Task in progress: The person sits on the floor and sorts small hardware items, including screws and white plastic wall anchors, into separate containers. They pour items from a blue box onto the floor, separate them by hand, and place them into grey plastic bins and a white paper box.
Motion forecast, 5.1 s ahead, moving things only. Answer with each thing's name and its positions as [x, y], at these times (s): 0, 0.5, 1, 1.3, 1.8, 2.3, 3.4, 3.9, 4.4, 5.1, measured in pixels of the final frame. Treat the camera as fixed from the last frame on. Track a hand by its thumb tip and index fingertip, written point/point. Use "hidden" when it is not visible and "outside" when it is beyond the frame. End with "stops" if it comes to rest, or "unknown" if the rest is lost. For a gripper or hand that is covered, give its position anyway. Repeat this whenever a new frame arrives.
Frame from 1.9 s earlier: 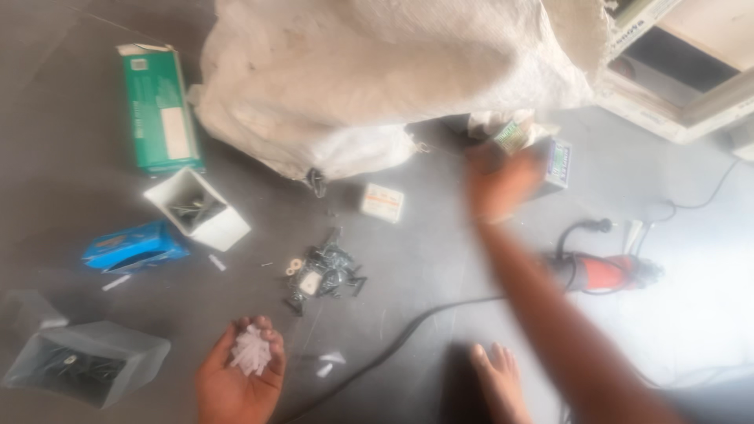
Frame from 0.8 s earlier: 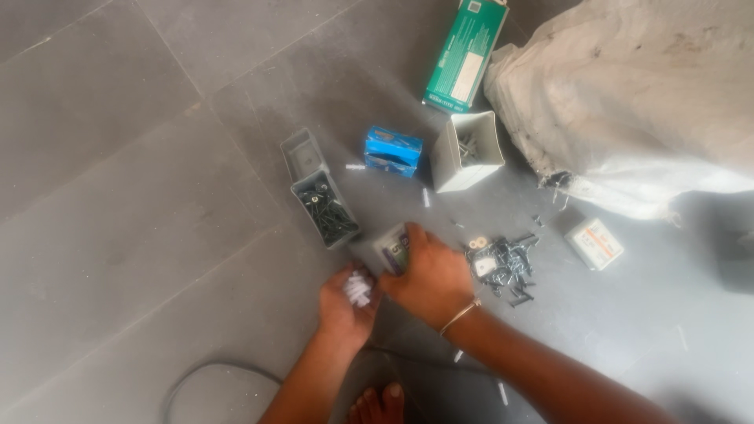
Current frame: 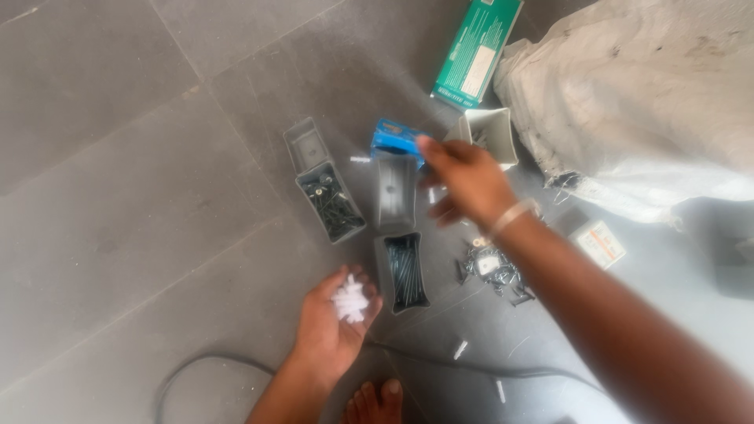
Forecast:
handful of white wall anchors: [350, 299] [381, 265] [404, 274] [404, 274] [404, 274] [404, 274] [404, 274] [404, 274] [404, 274] hidden
white wall anchor: [359, 159] [359, 159] [359, 159] [362, 144] [366, 121] hidden hidden hidden hidden hidden
left hand: [345, 270]/[359, 272] [353, 249]/[381, 239] [344, 237]/[358, 211] [355, 150]/[345, 139] [358, 132]/[350, 125] [384, 234]/[362, 228] [382, 221]/[384, 192] [392, 205]/[394, 190] [397, 234]/[390, 190] [406, 308]/[400, 215]
right hand: [418, 149]/[427, 168] [447, 237]/[426, 228] [433, 232]/[430, 206] [426, 199]/[420, 185] [455, 357]/[441, 344] [466, 345]/[458, 332] [467, 331]/[472, 325] [469, 388]/[470, 380] [437, 259]/[445, 234] [429, 319]/[417, 284]

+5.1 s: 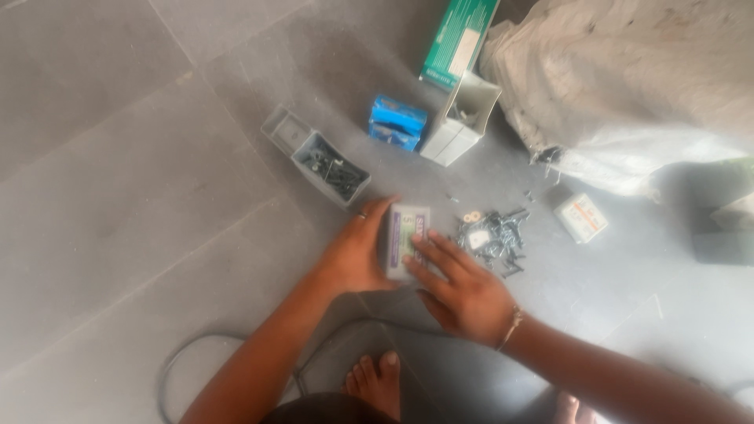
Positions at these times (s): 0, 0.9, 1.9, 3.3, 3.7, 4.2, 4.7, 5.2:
tall white box of screws: [461, 119] [461, 119] [461, 119] [470, 176] [645, 212] outside outside outside
white box lid with orange label: [582, 218] [582, 218] [558, 234] [479, 161] [573, 202] outside [684, 219] outside
large white woven sack: [624, 92] [624, 92] [624, 92] [624, 92] [624, 92] [624, 92] [624, 92] [734, 71]
left hand: [401, 286]/[393, 195] [375, 273]/[366, 216] [325, 164]/[308, 101] [469, 195]/[435, 153] [568, 246]/[522, 167] [685, 240]/[695, 158] [669, 274]/[573, 184] outside
right hand: [424, 293]/[411, 258] [367, 255]/[373, 193] [543, 241]/[559, 206] [484, 187]/[464, 126] [573, 280]/[574, 134] [730, 228]/[739, 73] [732, 338]/[671, 120] outside

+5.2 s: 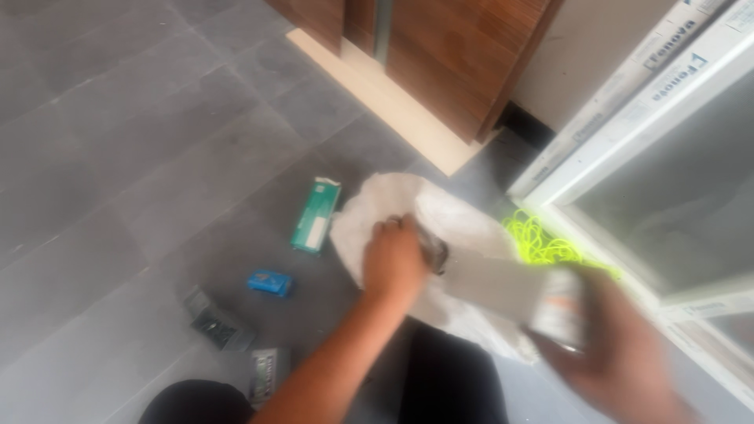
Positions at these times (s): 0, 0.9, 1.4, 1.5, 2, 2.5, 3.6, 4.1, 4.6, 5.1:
grey plastic box with purple-labelled hinged lid: [269, 375] [269, 375] [286, 358] [293, 345] [446, 140] [423, 169] hidden hidden hidden hidden
large white woven sack: [430, 241] [411, 227] [414, 247] [424, 244] [445, 252] [425, 232] [458, 203] stops
small grey plastic screw box: [520, 340] [520, 340] [520, 340] [520, 340] [520, 340] [520, 340] [525, 327] [368, 372] [318, 383] [337, 374]
small lid with green label: [538, 340] [538, 340] [538, 340] [538, 340] [538, 340] [538, 340] [529, 322] [387, 369] [314, 389] [399, 310]
left hand: [428, 243]/[407, 214] [301, 210]/[280, 206] [298, 364]/[263, 357] [301, 354]/[263, 343] [414, 205]/[386, 142] [399, 209]/[404, 173] [347, 209]/[344, 186] [376, 391]/[362, 342] [340, 403]/[318, 351] [347, 403]/[337, 352]
right hand: [527, 327]/[564, 258] [436, 243]/[418, 212] [445, 241]/[431, 208] [455, 219]/[439, 204] [457, 118]/[455, 114] [465, 118]/[467, 115] [508, 338]/[533, 307] [386, 404]/[376, 341] [345, 401]/[317, 360] [400, 336]/[402, 292]

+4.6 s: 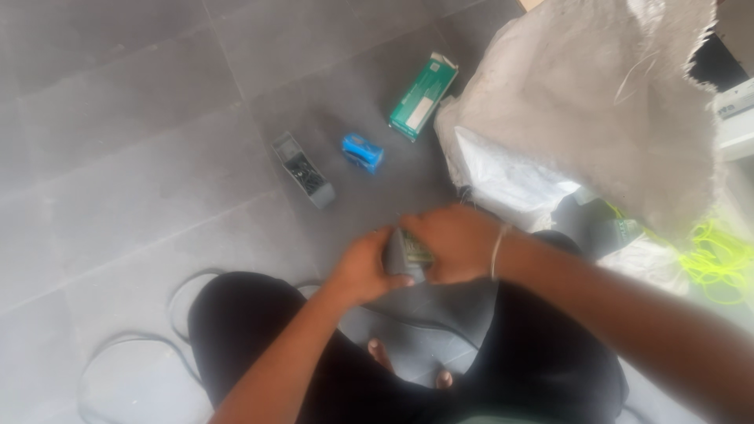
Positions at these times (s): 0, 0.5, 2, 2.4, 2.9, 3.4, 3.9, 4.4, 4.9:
small grey plastic screw box: [399, 256] [416, 254] [348, 231] [348, 231] [348, 231] [362, 237] [364, 239] [346, 227] [347, 224]
small lid with green label: [416, 251] [494, 216] [513, 270] stops
pile of loose screws and washers: [433, 240] [433, 240] [418, 246] [416, 246] [419, 246] [375, 218] [411, 258] [411, 258] [400, 256]
left hand: [407, 284]/[395, 232] [416, 285]/[420, 235] [377, 277]/[351, 258] [412, 259]/[409, 232] [410, 256]/[407, 235] [377, 260]/[347, 214] [384, 255]/[360, 217] [363, 248]/[329, 212] [400, 286]/[378, 243]
right hand: [429, 277]/[407, 233] [480, 244]/[492, 203] [439, 255]/[440, 227] [416, 254]/[419, 235] [431, 232]/[422, 232] [387, 200]/[380, 203] [371, 217]/[359, 226] [441, 213]/[464, 197] [426, 273]/[417, 250]

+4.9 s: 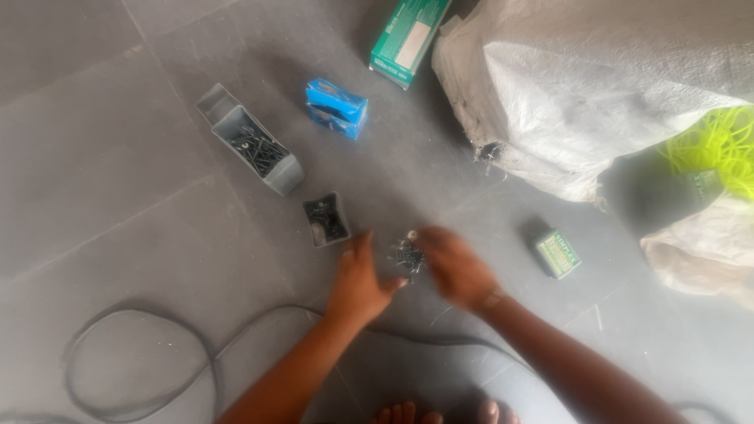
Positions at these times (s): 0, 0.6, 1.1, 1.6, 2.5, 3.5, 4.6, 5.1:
pile of loose screws and washers: [409, 253] [416, 250] [423, 253] [338, 207] [394, 245] [407, 268] [396, 250] hidden
left hand: [402, 285]/[367, 233] [402, 259]/[402, 236] [418, 258]/[424, 239] [327, 282]/[334, 275] [397, 280]/[377, 229] [405, 269]/[414, 260] [372, 273]/[359, 252] [375, 259]/[373, 252]
right hand: [433, 265]/[419, 237] [418, 257]/[422, 232] [428, 226]/[413, 227] [359, 167]/[344, 175] [404, 253]/[406, 228] [406, 245]/[401, 253] [399, 231]/[392, 208] [419, 284]/[404, 267]

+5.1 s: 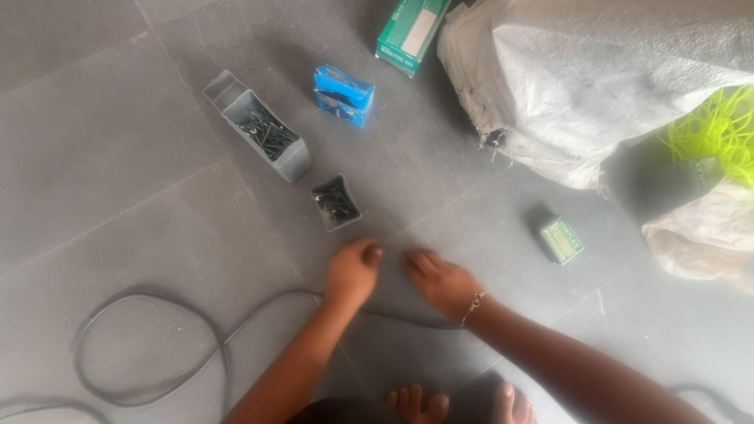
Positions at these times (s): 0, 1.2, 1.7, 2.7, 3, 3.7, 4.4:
small grey plastic screw box: [336, 203] [336, 203] [336, 203] [336, 203] [336, 203] [336, 203] [389, 217]
small lid with green label: [561, 239] [561, 239] [561, 239] [561, 239] [561, 239] [561, 239] [415, 199]
left hand: [379, 249]/[377, 242] [365, 254]/[355, 254] [353, 305]/[336, 299] [338, 264]/[330, 267] [324, 188]/[318, 190] [327, 223]/[297, 174] [410, 239]/[384, 190]
right hand: [422, 273]/[408, 256] [442, 283]/[425, 269] [439, 267]/[430, 255] [395, 221]/[393, 206] [402, 258]/[407, 247] [391, 226]/[394, 204] [398, 215]/[424, 173]

